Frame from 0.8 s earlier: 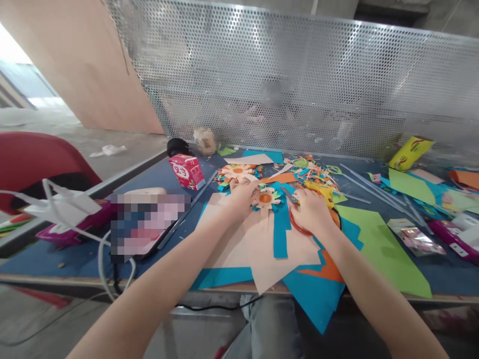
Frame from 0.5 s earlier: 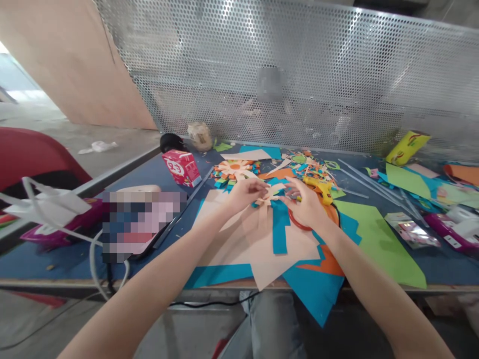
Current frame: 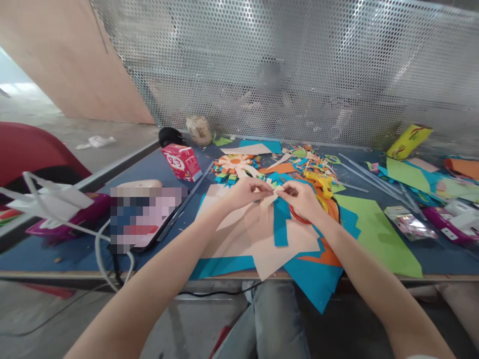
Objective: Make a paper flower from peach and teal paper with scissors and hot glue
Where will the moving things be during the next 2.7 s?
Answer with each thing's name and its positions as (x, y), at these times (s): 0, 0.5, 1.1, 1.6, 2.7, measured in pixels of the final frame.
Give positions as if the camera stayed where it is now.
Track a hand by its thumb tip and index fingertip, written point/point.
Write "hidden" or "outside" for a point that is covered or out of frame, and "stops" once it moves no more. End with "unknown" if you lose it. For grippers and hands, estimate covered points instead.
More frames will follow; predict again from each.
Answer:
peach and teal paper flower with orange center: (274, 192) (264, 190) (279, 164) (275, 167) (270, 170)
left hand: (270, 195)/(272, 195) (256, 185)/(254, 190) (252, 180)/(251, 183) (265, 185)/(261, 189) (265, 184)/(259, 190)
right hand: (277, 192)/(278, 195) (272, 190)/(276, 189) (290, 169)/(299, 160) (289, 170)/(298, 161) (286, 172)/(292, 163)

